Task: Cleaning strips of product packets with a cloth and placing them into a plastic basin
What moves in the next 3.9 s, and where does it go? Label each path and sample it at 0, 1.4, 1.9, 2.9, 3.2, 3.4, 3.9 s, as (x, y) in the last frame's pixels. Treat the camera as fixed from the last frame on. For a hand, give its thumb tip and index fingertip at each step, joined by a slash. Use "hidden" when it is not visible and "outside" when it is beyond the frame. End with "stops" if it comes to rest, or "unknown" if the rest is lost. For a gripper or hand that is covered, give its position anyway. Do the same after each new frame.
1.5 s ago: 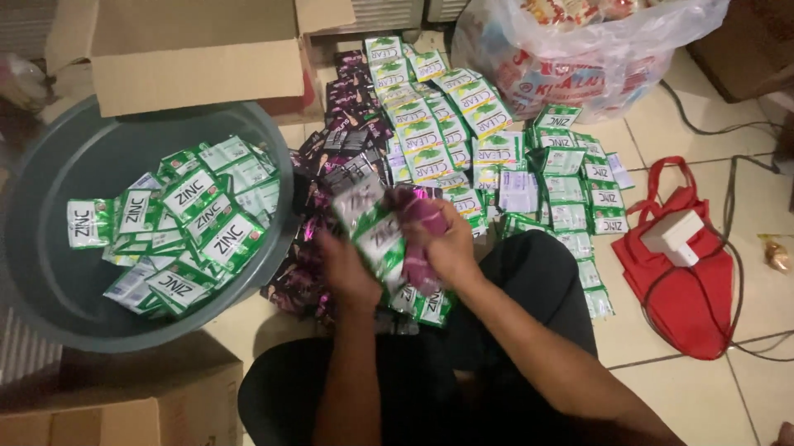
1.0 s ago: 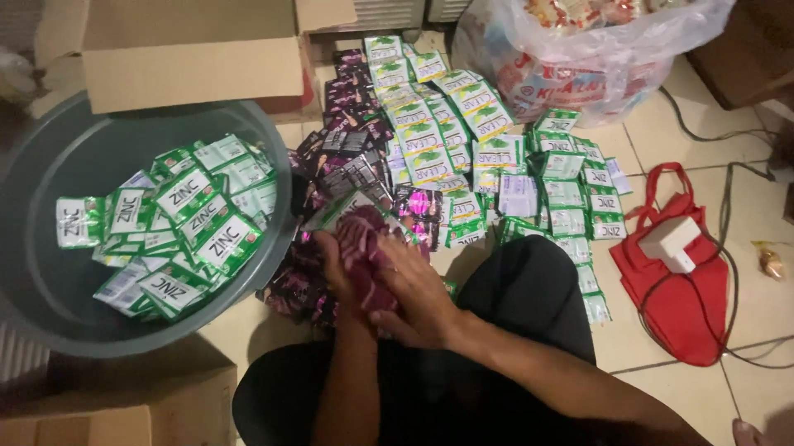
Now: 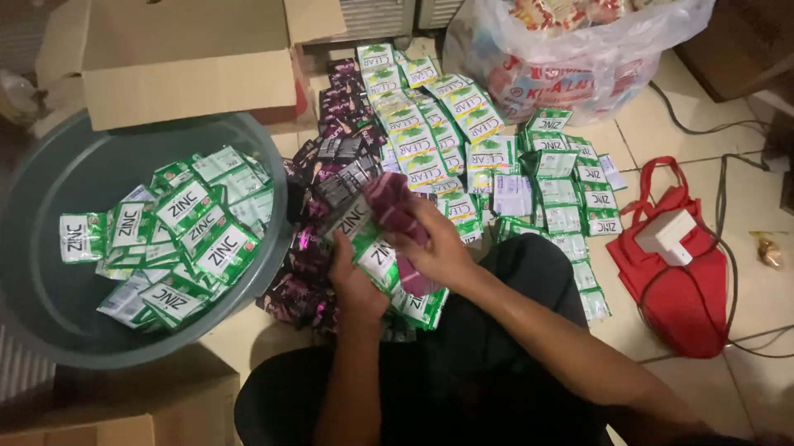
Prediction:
maroon striped cloth: (399, 223) (374, 221) (374, 251) (389, 227) (410, 254) (383, 227) (431, 267)
green Zinc sachet strip: (376, 255) (411, 294) (361, 205) (357, 234) (419, 283) (424, 307) (380, 244)
left hand: (333, 233)/(364, 215) (325, 238)/(374, 226) (335, 234)/(336, 204) (326, 221)/(398, 218) (360, 225)/(406, 221) (339, 222)/(387, 213) (306, 237)/(344, 205)
right hand: (384, 241)/(392, 201) (366, 253)/(367, 210) (374, 304)/(381, 269) (367, 263)/(360, 233) (366, 226)/(370, 216) (368, 257)/(367, 226) (405, 256)/(417, 222)

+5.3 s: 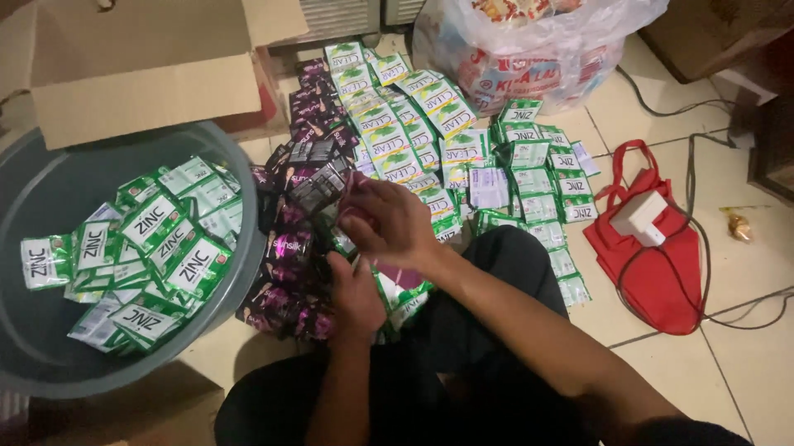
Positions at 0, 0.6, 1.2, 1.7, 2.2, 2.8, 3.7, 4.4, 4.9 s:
maroon striped cloth: (387, 254) (343, 238) (359, 241) (354, 229) (395, 264) (363, 230) (346, 233) (380, 239) (397, 218)
green Zinc sachet strip: (392, 287) (380, 319) (328, 223) (390, 307) (344, 245) (328, 226) (315, 231) (342, 238) (367, 242)
left hand: (354, 258)/(359, 256) (282, 255)/(337, 233) (292, 252)/(352, 228) (297, 261)/(342, 243) (273, 258)/(297, 239) (310, 256)/(343, 225) (309, 239)/(338, 233) (275, 264)/(326, 215) (342, 253)/(359, 252)
right hand: (340, 227)/(342, 203) (338, 270)/(332, 234) (357, 287)/(347, 252) (338, 249)/(342, 221) (373, 265)/(382, 227) (354, 271)/(353, 236) (336, 260)/(326, 225) (368, 257)/(375, 219) (379, 203)/(392, 182)

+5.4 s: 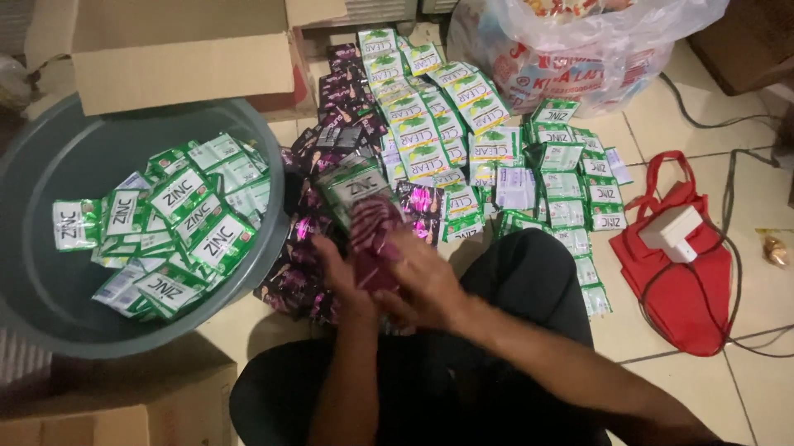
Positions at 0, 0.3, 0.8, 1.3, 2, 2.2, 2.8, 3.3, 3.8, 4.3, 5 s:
maroon striped cloth: (373, 245) (381, 220) (397, 224) (386, 237) (399, 274) (408, 245) (356, 233) (354, 206) (390, 228) (394, 245) (360, 241)
green Zinc sachet strip: (357, 196) (348, 206) (359, 206) (398, 268) (348, 225) (365, 225) (332, 184) (385, 268) (345, 206) (352, 221) (336, 175)
left hand: (322, 229)/(352, 213) (304, 247)/(361, 217) (315, 236)/(357, 205) (337, 236)/(348, 222) (290, 230)/(315, 202) (324, 232)/(337, 211) (315, 232)/(336, 202) (299, 255)/(359, 211) (300, 242)/(339, 210) (324, 213)/(306, 214) (319, 229)/(343, 214)
right hand: (367, 290)/(374, 259) (362, 236)/(360, 209) (375, 238)/(374, 222) (351, 197)/(360, 192) (375, 255)/(388, 232) (380, 216)/(393, 201) (355, 284)/(349, 248) (332, 207)/(350, 200) (370, 230)/(374, 200) (374, 226)/(385, 213) (350, 247)/(351, 239)

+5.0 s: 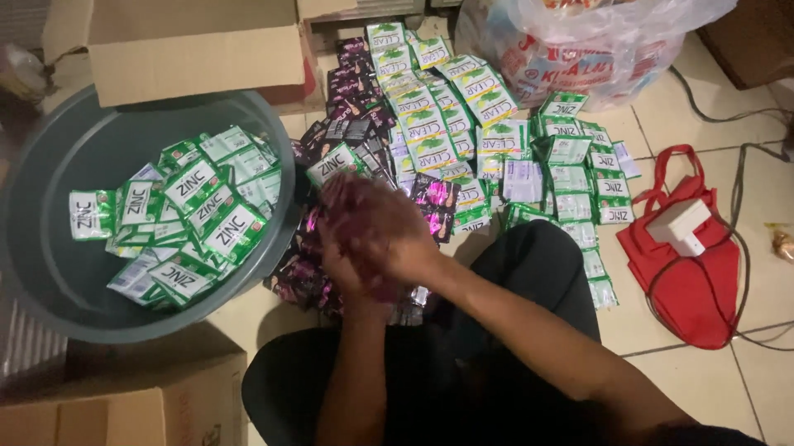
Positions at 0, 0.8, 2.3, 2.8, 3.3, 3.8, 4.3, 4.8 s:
maroon striped cloth: (360, 235) (404, 262) (463, 231) (427, 206) (381, 209) (361, 208) (378, 193) (369, 245)
green Zinc sachet strip: (335, 171) (346, 213) (420, 224) (405, 219) (415, 291) (412, 287) (408, 268) (371, 229)
left hand: (319, 225)/(342, 209) (333, 216)/(336, 206) (411, 223)/(420, 218) (426, 244)/(419, 231) (353, 226)/(391, 219) (352, 240)/(377, 213) (362, 223)/(389, 212) (313, 221)/(346, 198)
right hand: (350, 241)/(351, 234) (381, 253)/(406, 221) (462, 242)/(476, 222) (416, 202)/(419, 173) (373, 221)/(370, 174) (345, 214)/(342, 191) (358, 173)/(364, 164) (367, 264)/(369, 219)

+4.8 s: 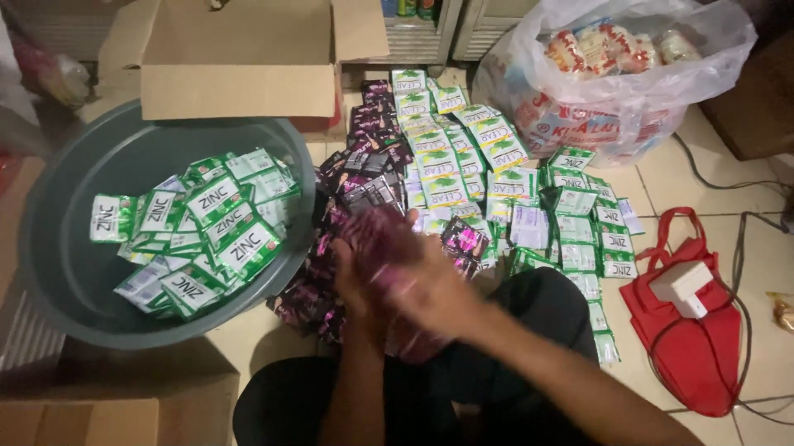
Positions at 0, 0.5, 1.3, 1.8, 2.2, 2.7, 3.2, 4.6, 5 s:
maroon striped cloth: (390, 266) (367, 253) (426, 249) (381, 277) (389, 247) (407, 288) (403, 277) (420, 287) (424, 231)
green Zinc sachet strip: (392, 252) (356, 203) (390, 231) (357, 220) (356, 217) (381, 224) (379, 228) (371, 232) (418, 277)
left hand: (337, 239)/(369, 220) (329, 218)/(370, 229) (373, 256)/(386, 244) (346, 236)/(371, 236) (369, 229)/(386, 234) (380, 254)/(399, 263) (379, 242)/(391, 223) (331, 227)/(358, 211) (372, 250)/(404, 235)
right hand: (386, 284)/(391, 242) (352, 264)/(356, 242) (412, 223)/(422, 212) (380, 304)/(380, 271) (389, 277)/(377, 257) (384, 259)/(388, 246) (393, 283)/(387, 249) (407, 268)/(412, 236) (421, 207)/(427, 185)

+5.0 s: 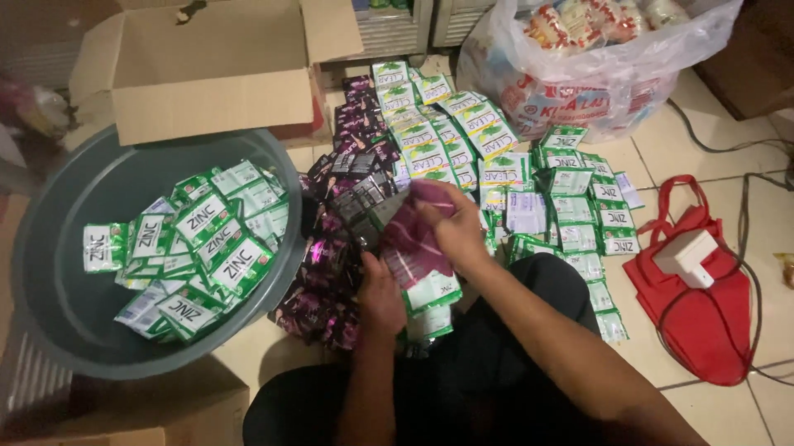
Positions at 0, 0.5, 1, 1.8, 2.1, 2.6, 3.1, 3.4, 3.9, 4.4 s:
maroon striped cloth: (417, 233) (412, 259) (410, 238) (379, 230) (405, 222) (392, 251) (390, 242) (396, 284) (432, 263) (410, 228)
green Zinc sachet strip: (416, 279) (389, 234) (422, 288) (414, 298) (404, 265) (365, 224) (420, 290) (375, 230) (397, 260) (411, 277)
left hand: (367, 255)/(398, 237) (369, 254)/(398, 242) (418, 254)/(408, 251) (377, 245)/(393, 249) (370, 244)/(399, 251) (365, 259)/(383, 239) (372, 262)/(378, 245) (330, 258)/(371, 250) (332, 260)/(370, 218) (359, 267)/(380, 257)
right hand: (412, 208)/(417, 186) (405, 257)/(409, 215) (392, 221)/(391, 198) (368, 248)/(355, 226) (408, 231)/(403, 217) (377, 281)/(374, 249) (372, 247)/(366, 221) (386, 301)/(381, 265) (406, 264)/(415, 229) (387, 224)/(396, 195)

